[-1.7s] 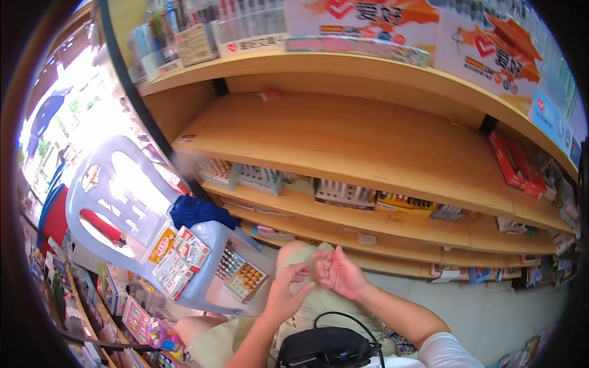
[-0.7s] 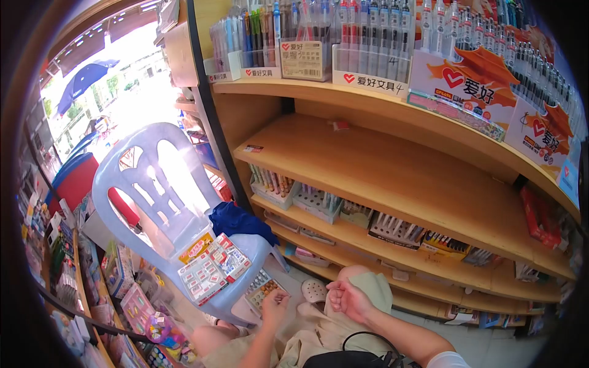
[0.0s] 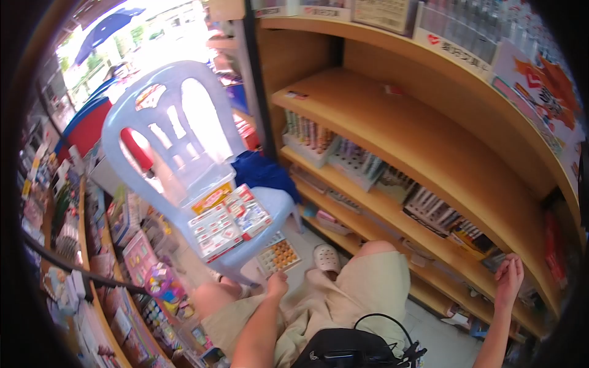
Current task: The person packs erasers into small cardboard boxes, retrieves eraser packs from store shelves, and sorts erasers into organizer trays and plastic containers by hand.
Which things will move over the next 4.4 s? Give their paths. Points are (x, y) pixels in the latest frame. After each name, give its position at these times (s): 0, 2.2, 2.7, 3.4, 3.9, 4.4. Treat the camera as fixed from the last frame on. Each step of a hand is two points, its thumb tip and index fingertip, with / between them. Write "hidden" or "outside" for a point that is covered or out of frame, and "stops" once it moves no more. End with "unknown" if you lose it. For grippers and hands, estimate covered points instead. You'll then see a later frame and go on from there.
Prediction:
red cardboard eraser boxes: (555, 250) hidden hidden (494, 252) (289, 238) (228, 215)

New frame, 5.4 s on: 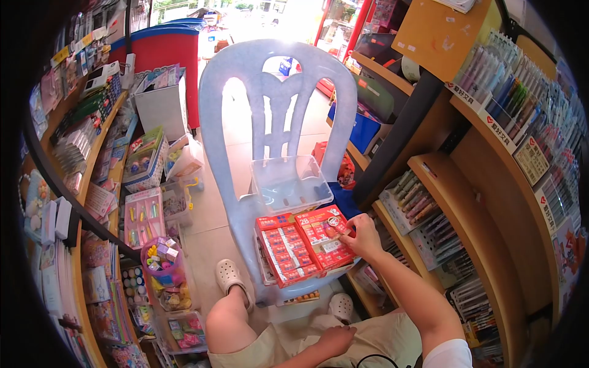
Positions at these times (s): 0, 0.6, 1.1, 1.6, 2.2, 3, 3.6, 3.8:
small purple and orange erasers: (339, 232) (331, 230) (358, 267) (371, 316) (380, 315) (381, 315) (399, 313) (463, 270)
left hand: (352, 341)/(351, 333) (351, 342)/(351, 333) (352, 310)/(354, 301) (367, 321)/(368, 313) (375, 320)/(375, 312) stops
right hand: (341, 238)/(349, 226) (335, 236)/(333, 223) (363, 283)/(361, 266) (374, 327)/(377, 313) (382, 323)/(385, 311) (381, 324)/(384, 312) (399, 322)/(404, 307) (461, 280)/(465, 266)

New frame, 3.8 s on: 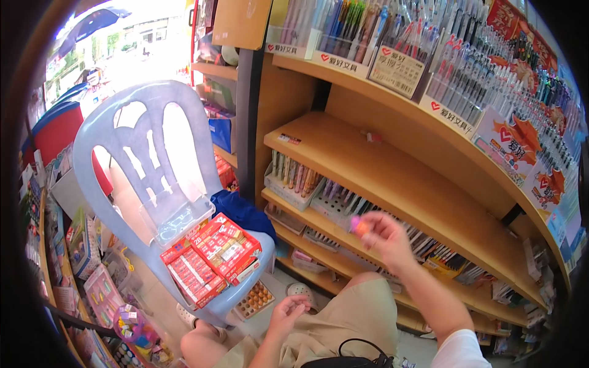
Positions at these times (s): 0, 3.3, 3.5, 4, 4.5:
white cardboard box of loose erasers: (533, 262) hidden (494, 291) (405, 314) (285, 297)
round clear plastic container: hidden hidden (518, 275) (427, 285) (289, 250)

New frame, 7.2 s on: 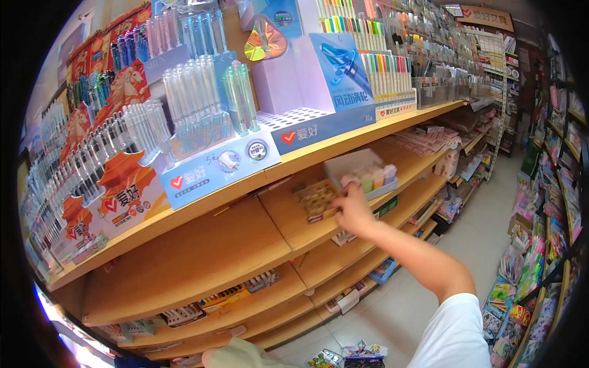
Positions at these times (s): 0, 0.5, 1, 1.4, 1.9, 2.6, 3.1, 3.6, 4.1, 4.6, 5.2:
brown box of yellow 2B erasers: hidden hidden (232, 248) (232, 248) (233, 247) (162, 313) outside hidden hidden hidden hidden
white display box of pastel erasers: hidden hidden (279, 215) (280, 215) (286, 217) (276, 214) (145, 334) outside outside outside outside

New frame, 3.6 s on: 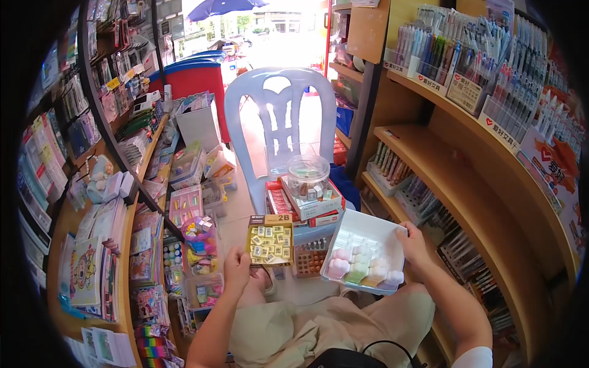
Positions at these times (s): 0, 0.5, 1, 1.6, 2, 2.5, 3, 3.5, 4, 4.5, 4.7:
brown box of yellow 2B erasers: (271, 242) (266, 201) (272, 196) stops
white display box of pastel erasers: (365, 253) (359, 268) (357, 273) (367, 267) (372, 181) (329, 139) (286, 184) (270, 237) (295, 252) (318, 271) (321, 272)
left hand: (246, 253)/(245, 257) (249, 211)/(247, 215) (259, 202)/(256, 207) (251, 196)/(255, 204) (238, 211)/(247, 215) (239, 210)/(244, 214) (212, 209)/(219, 210) (220, 245)/(232, 236) (260, 256)/(259, 239) (290, 264)/(287, 254) (295, 265)/(292, 254)
right hand: (396, 230)/(396, 232) (391, 249)/(390, 251) (386, 259)/(387, 259) (398, 251)/(398, 252) (401, 169)/(397, 172) (358, 127)/(358, 131) (302, 149)/(303, 150) (284, 197)/(286, 195) (312, 209)/(312, 200) (357, 190)/(359, 190) (353, 191)/(358, 188)

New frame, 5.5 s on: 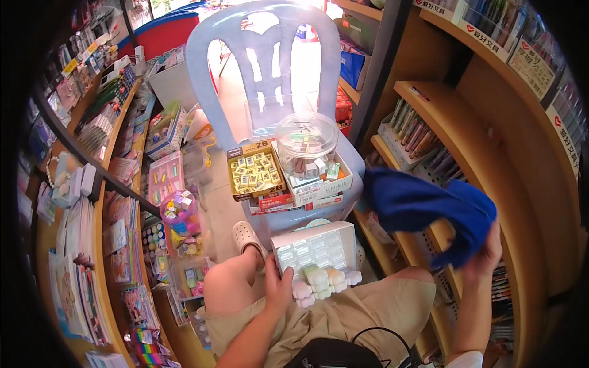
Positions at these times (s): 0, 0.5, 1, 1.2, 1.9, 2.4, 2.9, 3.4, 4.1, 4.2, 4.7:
white display box of pastel erasers: (318, 263) (318, 260) (318, 270) (318, 272) (328, 266) (332, 259) (313, 264) (310, 253) (308, 254) (310, 254) (320, 267)
dark blue cloth: (433, 210) (316, 289) (343, 268) (328, 277) (358, 289) (350, 272) (328, 268) (333, 272) (372, 298) (368, 296) (379, 302)
left hand: (290, 267)/(280, 252) (289, 267)/(286, 260) (301, 273)/(292, 260) (300, 274)/(291, 261) (300, 272)/(294, 261) (304, 270)/(296, 258) (293, 267)/(287, 260) (276, 259)/(284, 258) (269, 256)/(285, 252) (270, 256)/(288, 252) (284, 259)/(292, 256)
right hand: (490, 225)/(475, 198) (320, 297)/(323, 287) (349, 263)/(354, 253) (325, 277)/(325, 267) (315, 288)/(308, 279) (316, 273)/(310, 258) (331, 260)/(336, 253) (338, 287)/(339, 270) (392, 278)/(396, 276) (385, 280)/(388, 269) (359, 277)/(359, 270)

